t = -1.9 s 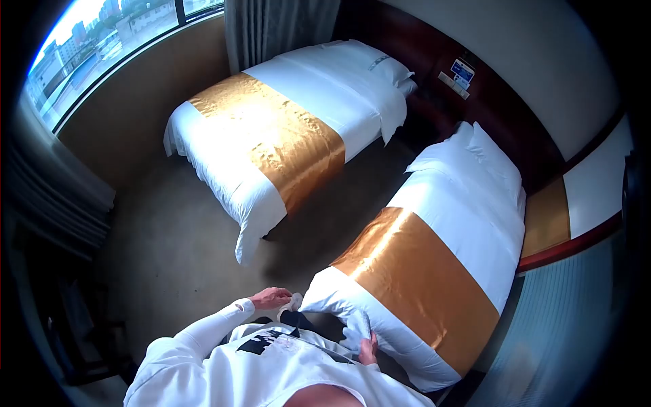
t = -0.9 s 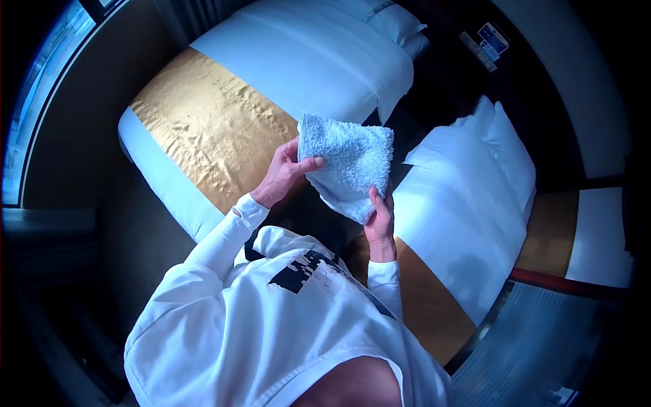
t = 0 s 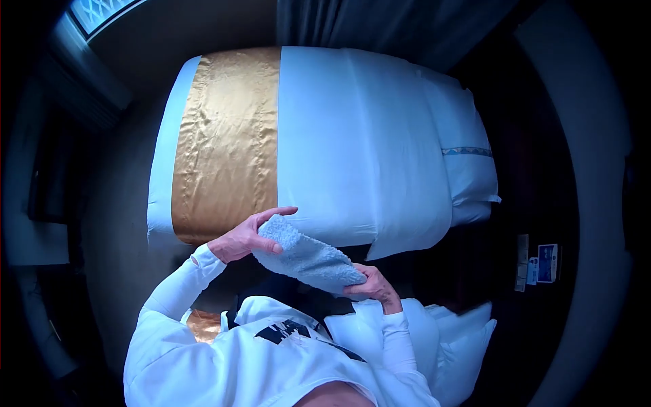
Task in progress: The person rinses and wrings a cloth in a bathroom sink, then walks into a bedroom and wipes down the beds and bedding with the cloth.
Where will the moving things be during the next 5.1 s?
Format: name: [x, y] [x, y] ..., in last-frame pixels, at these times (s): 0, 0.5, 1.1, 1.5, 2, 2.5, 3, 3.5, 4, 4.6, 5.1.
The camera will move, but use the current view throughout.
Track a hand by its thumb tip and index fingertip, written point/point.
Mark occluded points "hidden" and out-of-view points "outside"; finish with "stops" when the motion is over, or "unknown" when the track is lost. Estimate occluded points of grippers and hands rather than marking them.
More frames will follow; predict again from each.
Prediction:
light blue terry cloth: [307, 259] [328, 113] [320, 113] [316, 158] [319, 161] [326, 95] [322, 204] [381, 198] [395, 137] [427, 222] [429, 173]
left hand: [282, 252]/[295, 210] [294, 98]/[291, 93] [289, 136]/[289, 136] [279, 184]/[283, 177] [298, 156]/[302, 142] [302, 100]/[312, 89] [296, 217]/[308, 202] [347, 200]/[361, 196] [373, 139]/[383, 133] [403, 217]/[411, 218] [410, 180]/[420, 173]
right hand: [345, 293]/[341, 277] [360, 107]/[365, 101] [346, 147]/[343, 142] [352, 189]/[348, 184] [341, 165]/[346, 155] [355, 95]/[348, 88] [353, 212]/[344, 200] [412, 198]/[397, 191] [414, 153]/[404, 141] [448, 222]/[441, 217] [449, 185]/[439, 175]

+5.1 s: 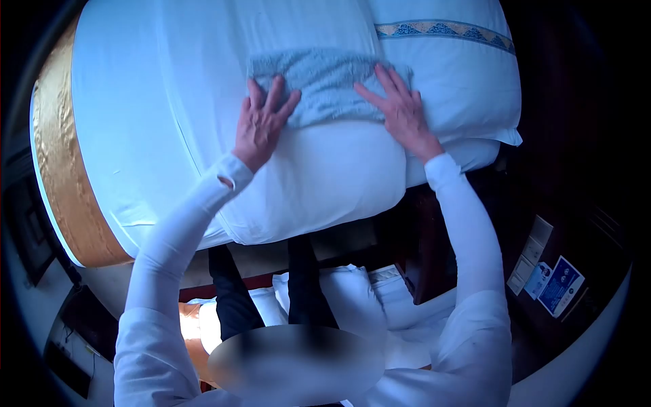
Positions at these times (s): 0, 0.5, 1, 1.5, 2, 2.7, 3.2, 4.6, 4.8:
light blue terry cloth: [328, 86] [303, 300] [175, 67] [234, 310] [103, 176] [142, 272] [219, 302] [252, 308] [197, 299]
left hand: [275, 116]/[297, 93] [263, 298]/[280, 291] [155, 117]/[163, 90] [205, 307]/[213, 300] [108, 209]/[100, 194] [134, 291]/[130, 277] [194, 308]/[202, 300] [278, 359]/[272, 332] [218, 357]/[222, 340]
right hand: [392, 106]/[358, 87] [366, 279]/[341, 275] [245, 61]/[206, 53] [264, 289]/[249, 284] [136, 160]/[116, 157] [169, 277]/[156, 270] [244, 295]/[236, 289] [263, 318]/[268, 300] [201, 315]/[201, 293]

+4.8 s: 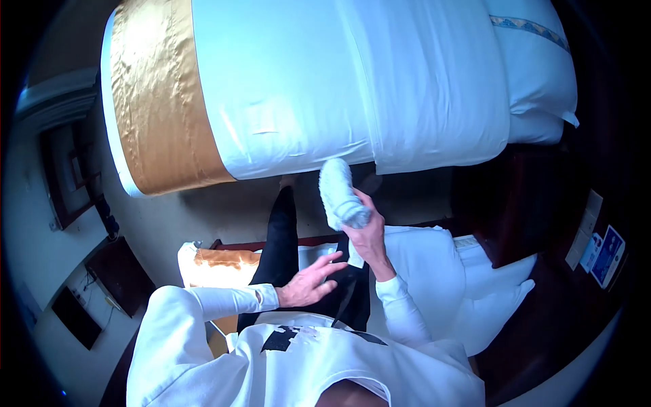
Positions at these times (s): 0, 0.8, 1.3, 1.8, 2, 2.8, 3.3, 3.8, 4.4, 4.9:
light blue terry cloth: [342, 197] [336, 220] [352, 153] [329, 201] [406, 202] [427, 195] [375, 145] [494, 145] [408, 195] [349, 167]
left hand: [333, 285]/[342, 264] [314, 148]/[326, 123] [278, 193]/[288, 190] [404, 119]/[426, 103] [318, 187]/[338, 184] [383, 160]/[409, 157] [376, 156]/[398, 152] stops
right hand: [340, 219]/[350, 191] [335, 223]/[343, 215] [339, 157]/[345, 153] [329, 198]/[340, 197] [386, 202]/[403, 206] [415, 193]/[426, 194] [372, 145]/[377, 142] [478, 147]/[493, 151] [399, 191]/[407, 192] [349, 169]/[353, 166]

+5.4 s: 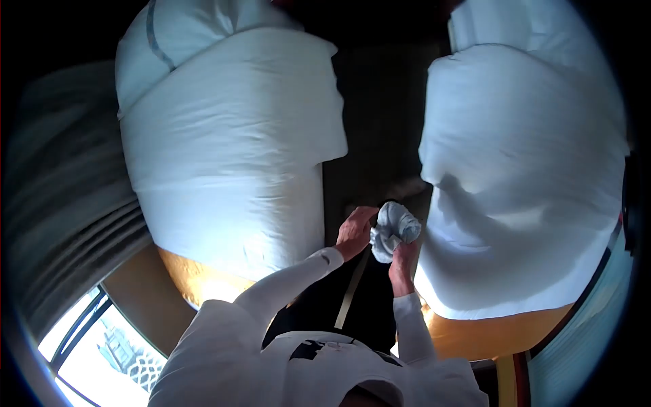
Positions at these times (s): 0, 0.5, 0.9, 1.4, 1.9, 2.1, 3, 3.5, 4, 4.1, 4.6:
light blue terry cloth: [393, 230] [463, 238] [562, 200] [572, 129] [553, 161] [616, 192] [612, 179] [526, 130] [572, 261] [574, 266] [442, 251]
left hand: [371, 225]/[375, 212] [458, 235]/[468, 211] [557, 155]/[563, 161] [556, 100]/[562, 107] [560, 117]/[560, 129] [617, 162]/[617, 174] [615, 146]/[614, 160] [525, 90]/[527, 102] [585, 237]/[582, 244] [582, 242]/[579, 248] [452, 229]/[450, 234]
right hand: [392, 236]/[398, 223] [464, 246]/[456, 234] [560, 237]/[566, 223] [558, 172]/[564, 157] [546, 210]/[548, 196] [603, 227]/[608, 215] [600, 215]/[605, 204] [515, 170]/[528, 153] [549, 289]/[557, 279] [552, 287]/[559, 279] [422, 285]/[434, 268]

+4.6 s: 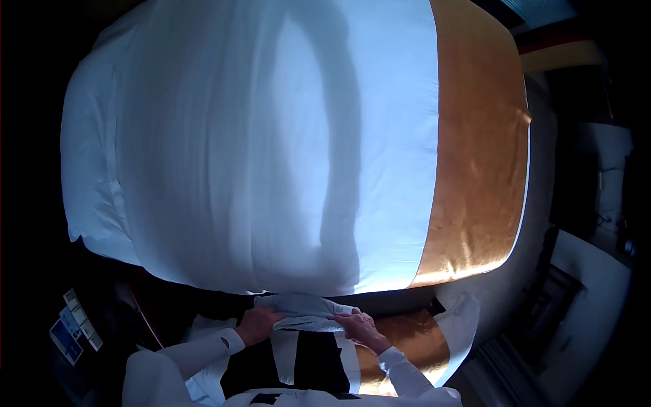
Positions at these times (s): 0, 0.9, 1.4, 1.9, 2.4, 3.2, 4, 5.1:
light blue terry cloth: [305, 312] [364, 288] [233, 230] [238, 296] [128, 212] [212, 324] [269, 311] [334, 324]
left hand: [273, 316]/[285, 310] [333, 302]/[340, 293] [187, 244]/[202, 233] [214, 308]/[221, 304] [115, 232]/[114, 220] [197, 327]/[199, 323] [251, 311]/[256, 307] [316, 341]/[324, 339]
right hand: [348, 322]/[329, 313] [400, 298]/[386, 287] [301, 219]/[273, 213] [277, 310]/[257, 301] [169, 207]/[149, 203] [234, 339]/[224, 331] [290, 321]/[282, 314] [354, 338]/[345, 334]

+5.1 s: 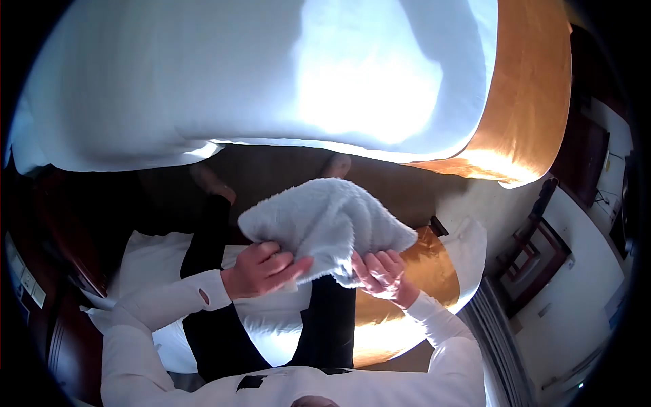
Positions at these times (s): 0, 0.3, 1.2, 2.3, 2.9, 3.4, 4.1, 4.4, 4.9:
light blue terry cloth: [328, 226] [357, 145] [380, 241] [243, 279] [72, 55] hidden hidden hidden hidden
left hand: [292, 261]/[309, 258] [321, 149]/[329, 145] [392, 332]/[393, 301] [58, 131]/[43, 119] [68, 158]/[48, 136] unknown
right hand: [362, 255]/[350, 248] [379, 162]/[375, 153] [402, 265]/[389, 234] [252, 231]/[215, 228] [86, 61]/[71, 80] unknown

